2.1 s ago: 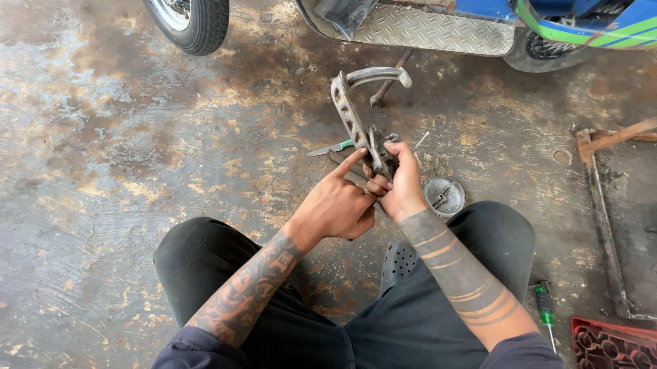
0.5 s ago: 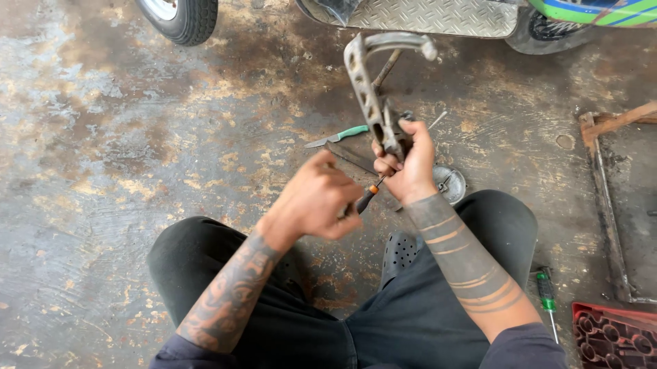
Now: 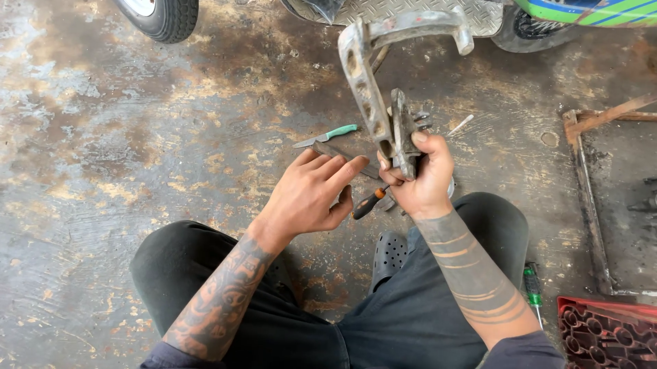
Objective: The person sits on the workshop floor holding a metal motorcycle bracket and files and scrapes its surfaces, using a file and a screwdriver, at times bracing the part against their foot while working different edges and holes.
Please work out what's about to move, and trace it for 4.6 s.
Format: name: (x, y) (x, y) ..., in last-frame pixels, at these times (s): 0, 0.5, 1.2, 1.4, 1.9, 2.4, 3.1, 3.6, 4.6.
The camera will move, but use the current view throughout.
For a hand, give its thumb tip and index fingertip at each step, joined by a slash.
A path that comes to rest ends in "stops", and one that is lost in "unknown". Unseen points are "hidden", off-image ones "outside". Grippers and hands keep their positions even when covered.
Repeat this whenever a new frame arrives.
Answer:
perforated metal pedal bracket: (374, 103) (380, 99) (378, 105) (376, 106) (362, 108) (359, 111) (353, 116) (362, 109) (345, 149)
orange and black screwdriver: (385, 189) (384, 196) (385, 199) (383, 199) (381, 198) (387, 194) (383, 198) (381, 203) hidden
left hand: (345, 185)/(367, 158) (345, 164)/(351, 160) (341, 158)/(343, 158) (345, 159)/(341, 160) (344, 163)/(368, 137) (344, 184)/(362, 134) (339, 154)/(338, 149) (367, 177)/(367, 131) (353, 202)/(352, 186)
right hand: (420, 128)/(397, 135) (428, 125)/(396, 139) (428, 130)/(396, 144) (426, 130)/(395, 145) (414, 138)/(389, 149) (401, 141)/(396, 134) (401, 140)/(394, 139) (407, 138)/(386, 153) (364, 159)/(376, 134)

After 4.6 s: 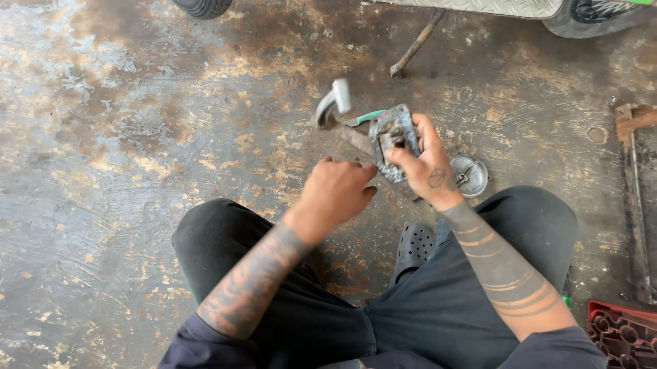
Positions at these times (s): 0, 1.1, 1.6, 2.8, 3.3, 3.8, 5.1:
perforated metal pedal bracket: (364, 137) (323, 90) (355, 90) (370, 110) (368, 107) (341, 92) (368, 113)
orange and black screwdriver: hidden hidden (450, 152) (445, 191) (440, 191) hidden (458, 184)
left hand: (368, 192)/(367, 175) (334, 124)/(335, 89) (339, 155)/(342, 106) (351, 160)/(343, 108) (356, 160)/(341, 111) (333, 145)/(319, 101) (341, 162)/(343, 105)
right hand: (384, 149)/(397, 124) (389, 149)/(410, 109) (481, 135)/(491, 133) (373, 140)/(367, 142) (369, 143)/(361, 145) (427, 121)/(429, 114) (376, 143)/(369, 143)

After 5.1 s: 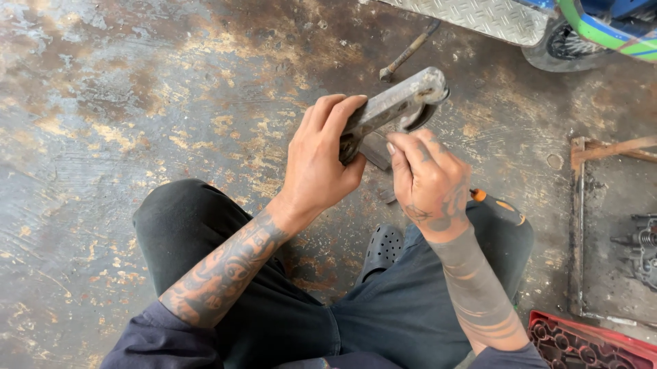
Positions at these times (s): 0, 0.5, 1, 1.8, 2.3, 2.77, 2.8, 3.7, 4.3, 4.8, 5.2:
perforated metal pedal bracket: (388, 107) (393, 113) (397, 113) (392, 119) (392, 106) (390, 112) (390, 112) (402, 129) (407, 126) (410, 126) (406, 136)
orange and black screwdriver: (475, 194) (479, 199) (485, 209) (474, 180) (491, 194) (475, 202) (474, 202) (501, 160) (498, 190) (498, 198) (516, 162)
left hand: (352, 154)/(365, 95) (356, 164)/(373, 103) (362, 170)/(373, 108) (357, 172)/(370, 115) (358, 163)/(365, 108) (363, 165)/(369, 110) (364, 166)/(370, 110) (361, 176)/(386, 125) (360, 176)/(386, 120) (362, 171)/(387, 117) (359, 173)/(395, 120)
right hand: (395, 140)/(386, 139) (397, 141)/(390, 138) (404, 145)/(399, 147) (391, 144)/(387, 153) (406, 149)/(396, 143) (398, 144)/(388, 140) (398, 143)/(387, 141) (407, 144)/(394, 147) (411, 151)/(391, 150) (418, 153)/(401, 149) (424, 157)/(411, 160)

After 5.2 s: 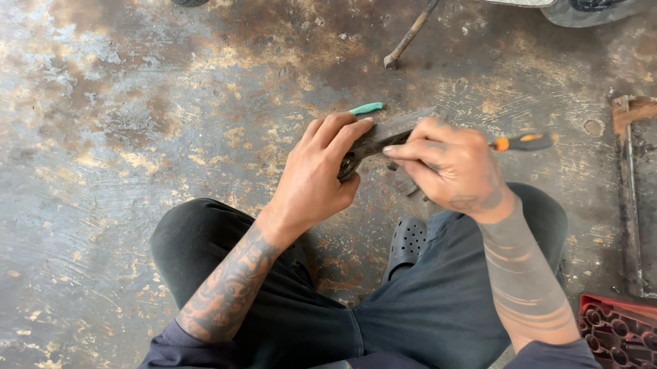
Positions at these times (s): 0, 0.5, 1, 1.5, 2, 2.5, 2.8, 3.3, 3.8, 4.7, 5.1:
perforated metal pedal bracket: (386, 133) (394, 115) (392, 117) (392, 112) (388, 110) (389, 107) (390, 106) (383, 116) (389, 120) (401, 140) (417, 120)
orange and black screwdriver: (497, 145) (498, 174) (479, 185) (482, 203) (479, 192) (484, 194) (483, 192) (479, 177) (461, 171) (434, 161) (443, 154)
left hand: (346, 175)/(371, 119) (351, 169)/(365, 108) (350, 161)/(368, 108) (350, 159)/(369, 104) (349, 155)/(366, 104) (349, 155)/(363, 100) (349, 155)/(365, 101) (345, 161)/(359, 110) (349, 168)/(358, 112) (368, 191)/(374, 126) (392, 236)/(369, 227)
right hand: (404, 151)/(391, 156) (408, 147)/(392, 148) (398, 149)/(381, 160) (392, 150)/(383, 151) (392, 143)/(383, 154) (399, 142)/(385, 145) (400, 143)/(384, 146) (395, 146)/(376, 154) (487, 124)/(494, 109) (446, 138)/(456, 119) (451, 132)/(464, 111)

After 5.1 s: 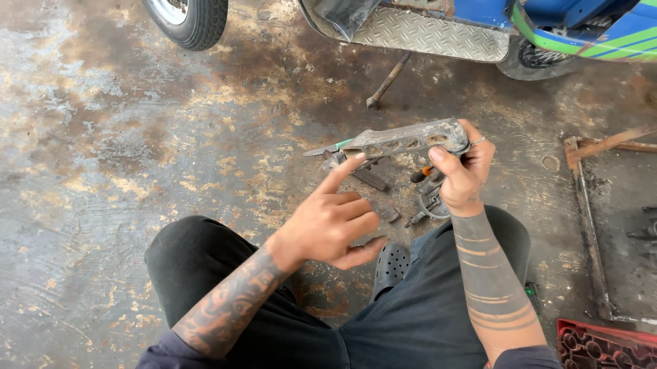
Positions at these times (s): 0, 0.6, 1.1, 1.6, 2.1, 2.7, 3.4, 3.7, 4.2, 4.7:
perforated metal pedal bracket: (404, 140) (375, 162) (379, 160) (390, 153) (386, 158) (406, 144) (359, 141) (328, 143) (339, 164) (344, 168)
orange and black screwdriver: (428, 170) hidden hidden hidden hidden (424, 175) (362, 196) (379, 199) (396, 174) (460, 209)
left hand: (384, 239)/(363, 233) (397, 224)/(368, 218) (400, 229)/(370, 237) (394, 226)/(367, 230) (411, 240)/(379, 242) (339, 170)/(336, 176) (324, 143)/(329, 102) (284, 127)/(296, 110) (329, 163)/(321, 126) (344, 173)/(327, 133)
right hand: (434, 150)/(445, 133) (382, 180)/(393, 157) (389, 171)/(401, 154) (414, 169)/(426, 156) (400, 175)/(414, 160) (448, 155)/(460, 142) (406, 179)/(405, 165) (402, 214)/(371, 178) (385, 171)/(384, 168) (372, 176)/(369, 180)

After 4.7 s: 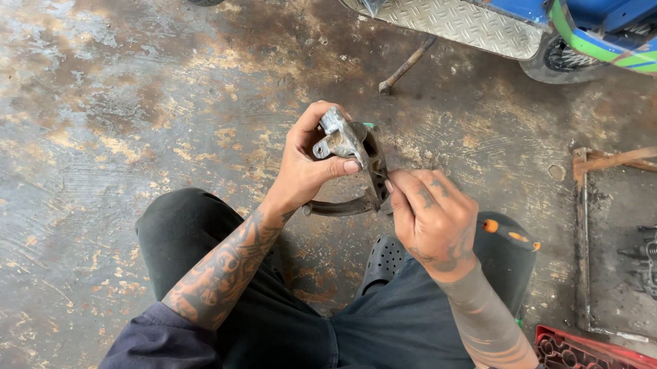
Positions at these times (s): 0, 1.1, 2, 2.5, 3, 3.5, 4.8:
orange and black screwdriver: (487, 223) hidden (498, 231) (497, 228) (489, 232) (482, 237) (509, 239)
left hand: (362, 168)/(347, 121) (345, 145)/(332, 114) (354, 184)/(339, 129) (368, 177)/(347, 129) (348, 171)/(316, 120) (362, 198)/(330, 135) (378, 176)/(353, 127)
right hand: (393, 176)/(387, 179) (389, 159)/(385, 160) (403, 179)/(388, 185) (408, 175)/(392, 187) (414, 161)/(402, 163) (397, 179)/(389, 178) (412, 172)/(400, 176)

